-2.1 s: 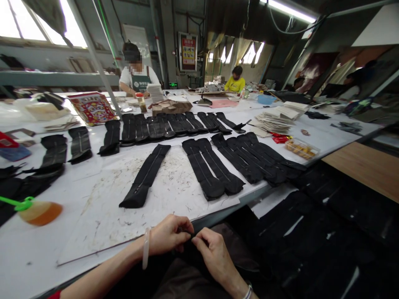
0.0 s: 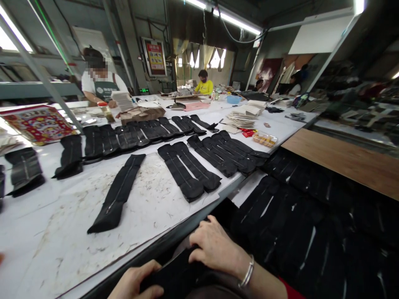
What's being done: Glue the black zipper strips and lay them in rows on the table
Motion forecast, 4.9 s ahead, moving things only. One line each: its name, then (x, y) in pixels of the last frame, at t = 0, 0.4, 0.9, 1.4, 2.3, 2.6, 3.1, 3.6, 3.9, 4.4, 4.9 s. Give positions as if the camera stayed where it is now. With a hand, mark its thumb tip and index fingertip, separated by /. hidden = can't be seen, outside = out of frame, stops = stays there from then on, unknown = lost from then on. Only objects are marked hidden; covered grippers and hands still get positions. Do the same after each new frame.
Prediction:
black zipper strip: (175, 272) (185, 270) (186, 262) (184, 260) (185, 262) (186, 260) (183, 257) (180, 254) (181, 252) (182, 248) (177, 253)
left hand: (163, 287)/(161, 285) (178, 273)/(180, 269) (180, 261)/(175, 272) (178, 259)/(171, 273) (184, 251)/(189, 245) (183, 245)/(189, 244) (179, 245)/(182, 246) (177, 245)/(180, 242) (180, 242)/(179, 240) (177, 238)/(177, 242) (169, 240)/(174, 249)
right hand: (185, 259)/(192, 256) (191, 253)/(187, 254) (192, 237)/(191, 237) (191, 233)/(192, 238) (185, 236)/(188, 240) (185, 236)/(189, 237) (191, 235)/(180, 235) (185, 231)/(182, 238) (181, 231)/(179, 234) (176, 233)/(177, 236) (170, 241)/(174, 238)

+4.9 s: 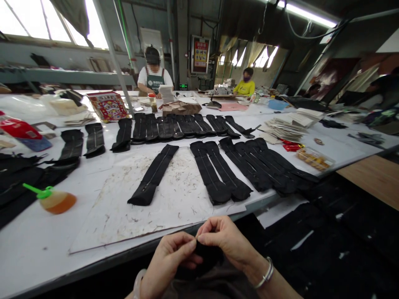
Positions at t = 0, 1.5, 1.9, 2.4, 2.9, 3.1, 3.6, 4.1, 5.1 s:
black zipper strip: (204, 256) (189, 246) (187, 250) (177, 227) (189, 241) (200, 250) (208, 262) (197, 261) (192, 258)
left hand: (199, 239)/(199, 248) (183, 233)/(177, 242) (183, 239)/(178, 247) (158, 218)/(152, 224) (169, 223)/(171, 206) (181, 229)/(184, 220) (191, 233)/(191, 237) (193, 236)/(191, 243) (198, 244)/(195, 241)
right hand: (199, 240)/(203, 239) (200, 240)/(201, 241) (200, 236)/(198, 243) (177, 247)/(181, 227) (213, 251)/(219, 266) (224, 261)/(229, 276) (233, 278)/(235, 289) (206, 254)/(206, 274) (211, 259)/(195, 244)

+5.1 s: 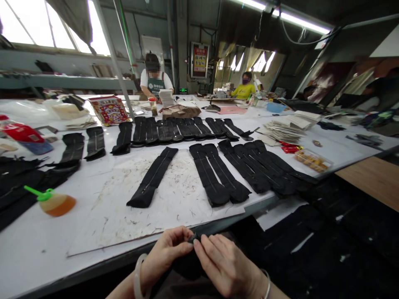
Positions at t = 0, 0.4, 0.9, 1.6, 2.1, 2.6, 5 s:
black zipper strip: (190, 259) (192, 261) (196, 262) (194, 260) (195, 255) (197, 260) (139, 176)
left hand: (195, 245)/(193, 243) (198, 249)/(193, 249) (199, 250)/(199, 250) (199, 246)/(192, 246) (199, 245)/(193, 245) (199, 251)/(197, 248) unknown
right hand: (208, 260)/(193, 245) (215, 260)/(200, 245) (211, 242)/(204, 250) (210, 242)/(204, 243) (207, 247)/(198, 240) (209, 247)/(203, 255) (172, 211)/(177, 215)

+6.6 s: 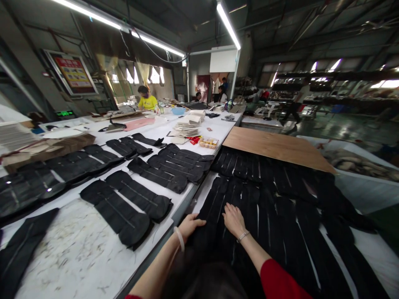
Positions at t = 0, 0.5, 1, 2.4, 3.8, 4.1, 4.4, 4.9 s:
black zipper strip: (210, 214) (166, 274) outside outside outside outside outside outside
right hand: (224, 213)/(223, 207) (208, 218)/(200, 222) (161, 283)/(166, 258) outside (141, 297)/outside outside outside outside

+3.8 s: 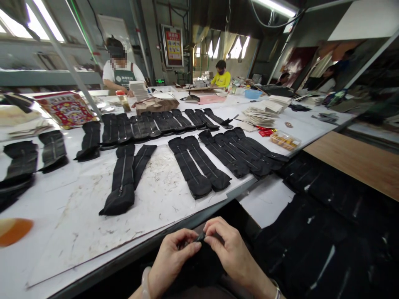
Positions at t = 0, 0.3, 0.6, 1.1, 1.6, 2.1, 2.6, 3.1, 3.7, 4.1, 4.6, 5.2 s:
black zipper strip: (201, 256) (200, 263) (198, 264) (180, 244) (171, 248) (164, 254) (132, 231) (169, 242) (180, 257) (177, 261) (180, 265) (180, 262)
left hand: (202, 244)/(200, 243) (200, 248)/(194, 249) (195, 251)/(189, 246) (171, 237)/(171, 233) (166, 242)/(162, 245) (161, 242)/(162, 249) (72, 231)/(70, 232) (148, 232)/(147, 224) (165, 233)/(167, 238) (164, 237)/(164, 241) (171, 248)/(171, 249) (169, 247)/(168, 249)
right hand: (209, 236)/(209, 243) (203, 244)/(203, 244) (193, 245)/(195, 243) (184, 240)/(187, 231) (181, 233)/(182, 241) (172, 239)/(173, 245) (150, 240)/(155, 251) (188, 245)/(195, 253) (193, 254)/(197, 270) (182, 251)/(182, 264) (186, 256)/(182, 264) (177, 237)/(189, 253)

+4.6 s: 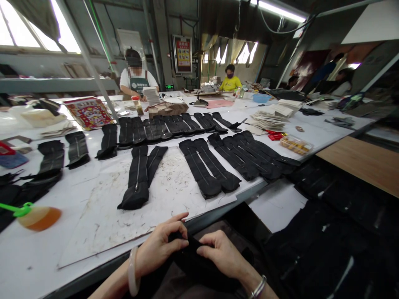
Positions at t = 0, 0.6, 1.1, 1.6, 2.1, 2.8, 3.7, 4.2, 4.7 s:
black zipper strip: (193, 259) (194, 256) (190, 259) (186, 254) (183, 253) (188, 243) (187, 243) stops
left hand: (185, 242)/(185, 243) (183, 242)/(182, 243) (184, 239)/(182, 240) (182, 234)/(180, 237) (180, 233)/(180, 235) (180, 231)/(182, 229) (188, 232)/(185, 230) (187, 235)/(185, 233) (186, 234)/(186, 234)
right hand: (199, 252)/(195, 259) (191, 232)/(202, 249) (194, 244)/(193, 256) (190, 240)/(189, 253) (188, 233)/(189, 248) (193, 231)/(194, 244) (197, 237)/(186, 229) (194, 226)/(192, 233) (190, 229)/(191, 233)

